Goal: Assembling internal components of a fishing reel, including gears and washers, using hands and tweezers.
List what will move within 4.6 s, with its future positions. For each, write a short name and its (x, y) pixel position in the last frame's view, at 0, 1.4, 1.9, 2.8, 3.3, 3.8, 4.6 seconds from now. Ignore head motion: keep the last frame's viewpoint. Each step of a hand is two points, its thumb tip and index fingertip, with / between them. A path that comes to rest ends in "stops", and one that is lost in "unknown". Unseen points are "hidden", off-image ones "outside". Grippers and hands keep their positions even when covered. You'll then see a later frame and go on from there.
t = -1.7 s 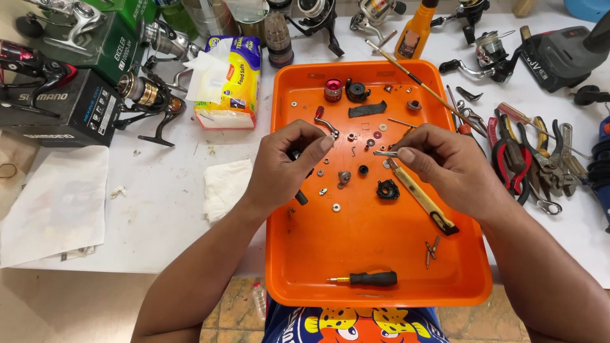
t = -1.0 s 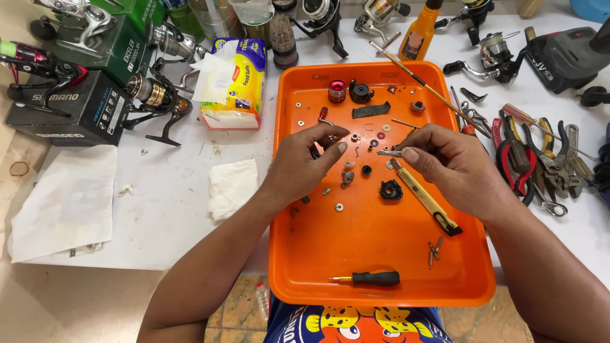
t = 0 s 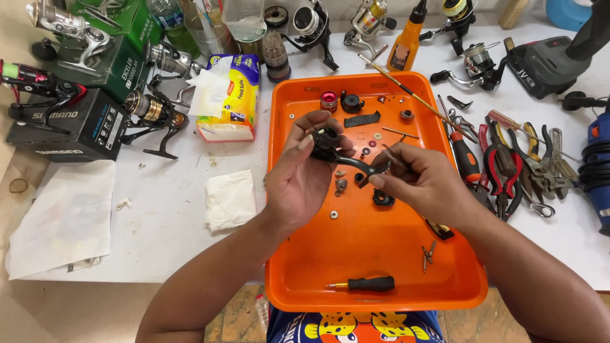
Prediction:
black fishing reel body: (332, 148) (368, 178) (355, 166) (361, 171) stops
metal tweezers: (396, 159) (428, 135) (413, 154) (389, 183) stops
left hand: (308, 140)/(325, 116) (351, 183)/(380, 152) (341, 183)/(359, 136) (361, 194)/(369, 146) stops
right hand: (377, 183)/(376, 171) (444, 125)/(412, 136) (402, 156)/(400, 141) (378, 179)/(382, 173) (380, 178)/(380, 173) (379, 177)/(382, 172) (381, 178)/(385, 172)

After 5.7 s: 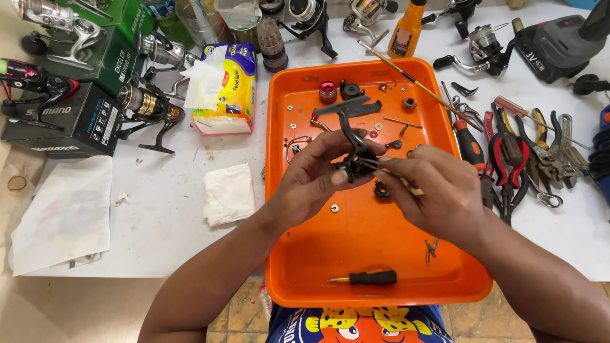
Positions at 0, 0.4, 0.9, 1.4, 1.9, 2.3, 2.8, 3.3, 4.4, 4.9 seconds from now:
black fishing reel body: (357, 160) (328, 139) (303, 129) (307, 131) (313, 135) (335, 147) (349, 156) (357, 159) (353, 157) (340, 155)
metal tweezers: (391, 173) (396, 144) (379, 165) (356, 156) (371, 132) (376, 149) (402, 138) (384, 159) (386, 156) (394, 148)
small white tissue wad: hidden hidden (335, 168) (333, 166) (341, 137) (345, 150) (369, 132) (359, 157) (356, 152) (362, 143)
left hand: (345, 175)/(363, 131) (307, 140)/(329, 113) (284, 127)/(309, 107) (291, 128)/(315, 108) (298, 131)/(322, 113) (316, 145)/(345, 120) (325, 148)/(357, 127) (355, 180)/(354, 138) (346, 170)/(351, 139) (331, 158)/(341, 142)
right hand: (380, 167)/(382, 161) (390, 146)/(393, 134) (371, 171)/(371, 164) (356, 164)/(354, 155) (367, 137)/(364, 132) (370, 151)/(370, 143) (392, 138)/(394, 129) (378, 153)/(375, 150) (375, 155)/(380, 149) (384, 150)/(391, 145)

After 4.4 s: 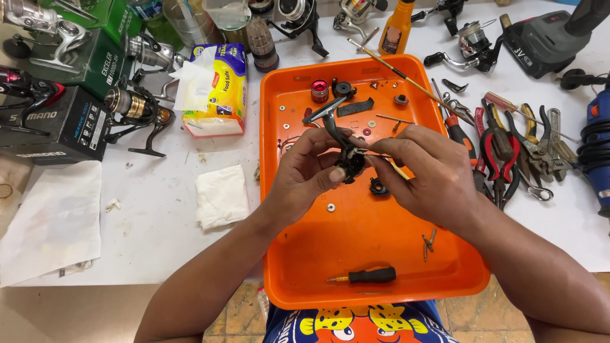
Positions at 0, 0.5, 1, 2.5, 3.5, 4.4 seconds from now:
black fishing reel body: (348, 157) (335, 155) (325, 151) (317, 152) (340, 168) (342, 174)
metal tweezers: (381, 155) (389, 147) (374, 158) (364, 157) (360, 171) hidden
small white tissue wad: (352, 152) (357, 143) (346, 156) (341, 154) (343, 168) hidden
left hand: (342, 171)/(346, 139) (326, 159)/(336, 143) (341, 160)/(347, 156) (340, 157)/(350, 148) (333, 191)/(365, 137) (335, 200)/(367, 136)
right hand: (370, 155)/(376, 148) (379, 149)/(386, 144) (371, 160)/(374, 150) (363, 160)/(370, 152) (355, 173)/(358, 163) (358, 172)/(359, 171)

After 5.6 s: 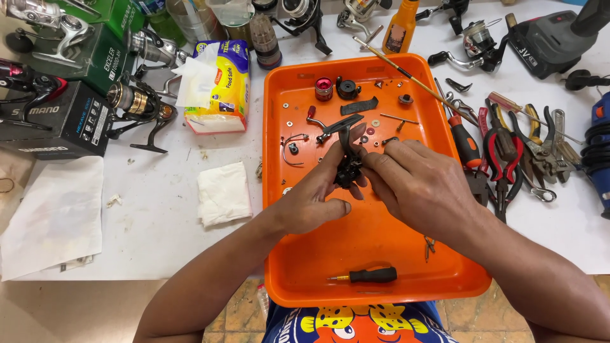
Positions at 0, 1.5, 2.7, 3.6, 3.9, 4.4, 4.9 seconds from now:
metal tweezers: hidden (388, 165) hidden hidden (360, 169) (388, 164) (359, 162)
small white tissue wad: hidden (358, 157) hidden hidden (346, 166) (359, 153) (351, 159)
left hand: (349, 203)/(363, 128) (333, 193)/(356, 121) (352, 202)/(356, 124) (352, 203)/(356, 124) (344, 195)/(355, 121) (335, 193)/(353, 118) (339, 201)/(352, 117)
right hand: (368, 167)/(368, 158) (381, 163)/(382, 152) (362, 168)/(364, 158) (366, 169)/(364, 158) (364, 175)/(368, 165) (378, 160)/(384, 153) (361, 166)/(364, 153)

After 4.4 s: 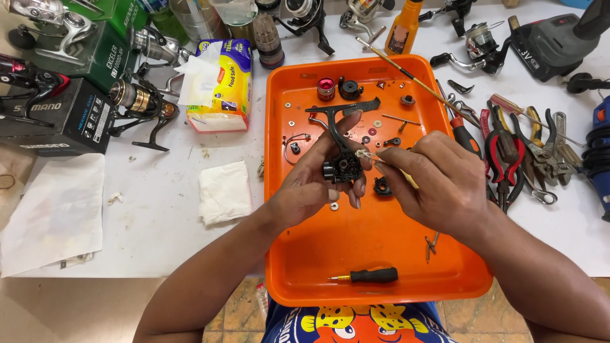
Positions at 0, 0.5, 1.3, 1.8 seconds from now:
metal tweezers: (391, 165) (361, 162) (372, 164) (367, 162)
left hand: (338, 193)/(356, 118) (341, 201)/(356, 117) (357, 201)/(357, 120) (361, 185)/(362, 125)
right hand: (380, 161)/(387, 153) (364, 166)/(367, 153) (379, 163)/(383, 160) (376, 163)/(375, 158)

